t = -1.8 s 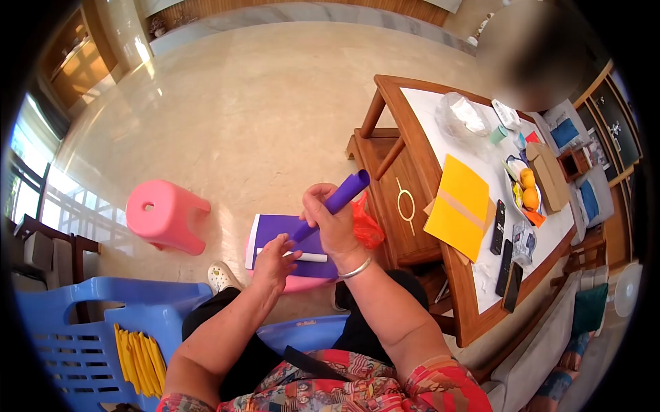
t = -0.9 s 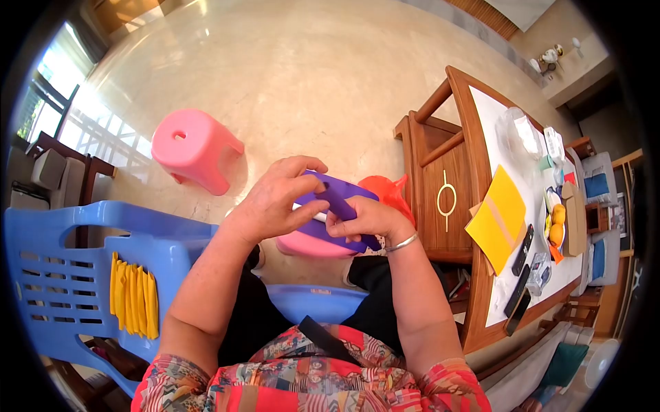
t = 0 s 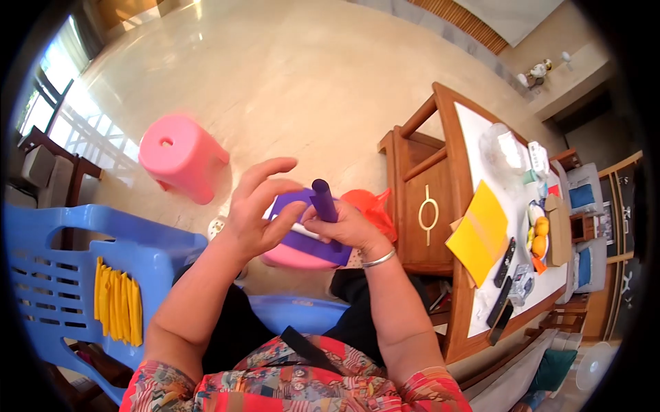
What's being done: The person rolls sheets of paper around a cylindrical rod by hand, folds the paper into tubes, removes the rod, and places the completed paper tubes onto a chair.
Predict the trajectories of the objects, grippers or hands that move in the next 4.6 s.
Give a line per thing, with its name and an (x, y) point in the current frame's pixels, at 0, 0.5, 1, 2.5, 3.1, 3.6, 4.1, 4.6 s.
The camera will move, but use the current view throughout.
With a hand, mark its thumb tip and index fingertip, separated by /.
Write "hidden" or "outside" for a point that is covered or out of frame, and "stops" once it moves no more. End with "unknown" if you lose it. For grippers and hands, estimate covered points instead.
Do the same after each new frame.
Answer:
purple paper tube: (327, 211) (328, 205) (321, 211) (301, 157) (306, 160) (308, 162) (273, 162) (88, 285)
left hand: (298, 204)/(298, 186) (310, 212)/(319, 193) (311, 212)/(307, 202) (243, 145)/(246, 145) (247, 144)/(251, 145) (246, 145)/(252, 150) (213, 156)/(222, 161) (82, 320)/(88, 319)
right hand: (306, 224)/(305, 222) (306, 216)/(305, 212) (301, 219)/(299, 212) (357, 177)/(359, 174) (368, 173)/(364, 175) (369, 172)/(367, 173) (380, 169)/(373, 167) (331, 190)/(328, 190)

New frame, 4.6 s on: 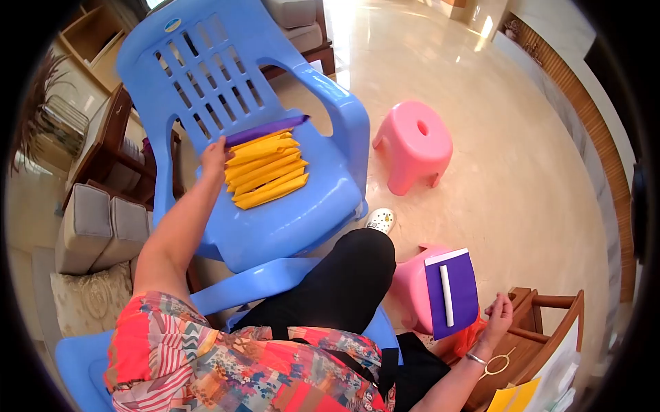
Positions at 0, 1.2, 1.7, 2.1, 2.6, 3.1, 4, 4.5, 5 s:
purple paper tube: (266, 129) (265, 144) stops
white cylindrical rod: (447, 296) (447, 296) (449, 285) (496, 216) (486, 227) (482, 246) (435, 287) hidden hidden
left hand: (224, 136)/(227, 142) (450, 279)/(457, 276) (450, 280)/(453, 278) (491, 238)/(487, 231) (476, 236)/(473, 231) (473, 252)/(472, 246) (445, 275)/(449, 276) (445, 244)/(450, 247) (446, 279)/(448, 280)
right hand: (500, 297)/(496, 294) (478, 318)/(477, 320) (478, 313)/(477, 315) (433, 306)/(447, 297) (436, 304)/(442, 300) (441, 304)/(441, 305) (448, 302)/(448, 303) (456, 299)/(455, 301) (455, 297)/(456, 299)

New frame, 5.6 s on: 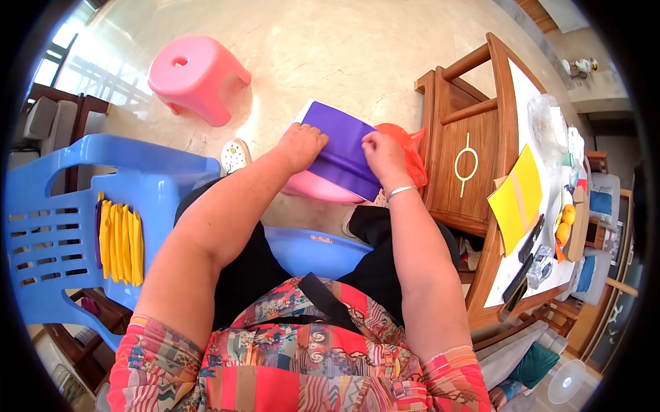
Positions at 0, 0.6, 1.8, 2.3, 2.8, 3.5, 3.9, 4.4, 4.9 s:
right hand: (364, 144)/(365, 143) (347, 172)/(351, 162) (347, 168)/(352, 162) (349, 162)/(356, 156) (350, 159)/(355, 153) (348, 172)/(350, 159) (350, 167)/(352, 157) (345, 163)/(346, 152) (358, 154)/(352, 151)

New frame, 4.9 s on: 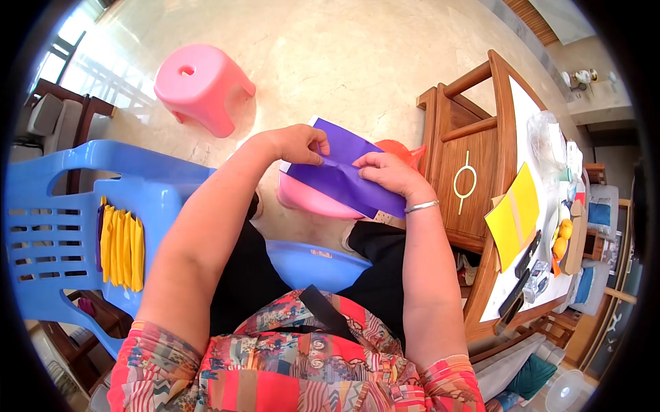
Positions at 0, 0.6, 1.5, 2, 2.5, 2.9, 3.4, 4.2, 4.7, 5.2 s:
white cylindrical rod: hidden hidden hidden (349, 143) (344, 140) (308, 117) (274, 98) (326, 166) (335, 165) (335, 165)
purple paper sheet: (344, 168) (344, 164) (347, 153) (350, 147) (349, 152) (351, 155) (343, 163) (400, 142) (395, 142) (376, 144)
left hand: (318, 162)/(322, 155) (322, 156)/(323, 148) (319, 111)/(320, 123) (319, 99)/(317, 106) (335, 113)/(331, 117) (325, 90)/(333, 110) (238, 63)/(256, 69) (351, 184)/(364, 176) (355, 124)/(355, 102) (347, 111)/(344, 88)
right hand: (360, 173)/(354, 169) (346, 176)/(342, 169) (342, 160)/(341, 162) (345, 149)/(343, 150) (341, 147)/(337, 150) (338, 149)/(335, 153) (332, 168)/(336, 172) (384, 133)/(384, 133) (375, 133)/(380, 133) (357, 150)/(360, 145)

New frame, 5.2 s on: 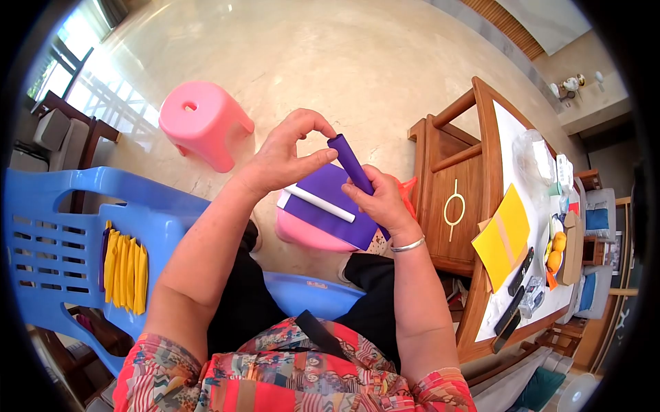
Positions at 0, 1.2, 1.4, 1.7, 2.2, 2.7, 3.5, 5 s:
purple paper sheet: (361, 182) (342, 196) (343, 196) (347, 193) (369, 182) (363, 180) (357, 182) (364, 180)
left hand: (333, 155)/(330, 133) (330, 179)/(328, 172) (330, 176)/(329, 170) (336, 166)/(340, 156) (351, 174)/(369, 164) (353, 178)/(364, 158) (341, 166)/(351, 141) (349, 175)/(362, 159)
right hand: (344, 188)/(348, 183) (321, 204)/(323, 203) (322, 202)/(324, 201) (325, 196)/(327, 196) (343, 177)/(343, 176) (341, 179)/(340, 174) (336, 181)/(338, 178) (341, 181)/(342, 173)

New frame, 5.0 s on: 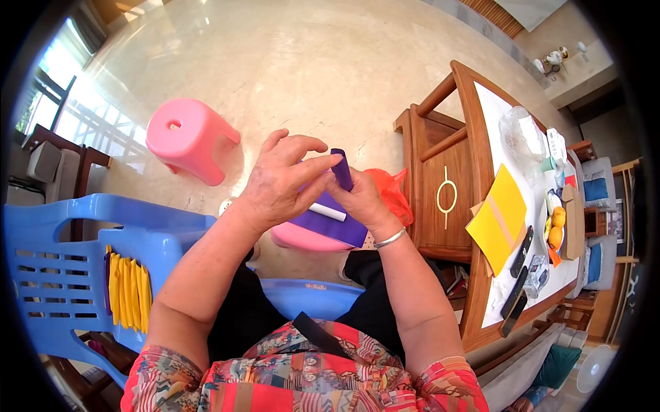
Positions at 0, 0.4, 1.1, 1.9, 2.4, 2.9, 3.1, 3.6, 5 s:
purple paper sheet: (343, 178) (337, 182) (300, 133) (368, 182) (364, 178) (354, 181) (351, 185) (345, 186) (331, 131)
left hand: (325, 175)/(336, 157) (326, 175)/(322, 166) (234, 110)/(237, 115) (340, 204)/(342, 213) (330, 187)/(347, 173) (335, 184)/(346, 170) (336, 185)/(339, 177) (328, 183)/(330, 179) (262, 120)/(265, 128)
right hand: (323, 182)/(323, 174) (319, 188)/(319, 176) (353, 171)/(357, 171) (337, 190)/(354, 182) (330, 189)/(342, 186) (325, 190)/(330, 185) (325, 194)/(328, 184) (319, 197)/(324, 188) (392, 144)/(393, 137)

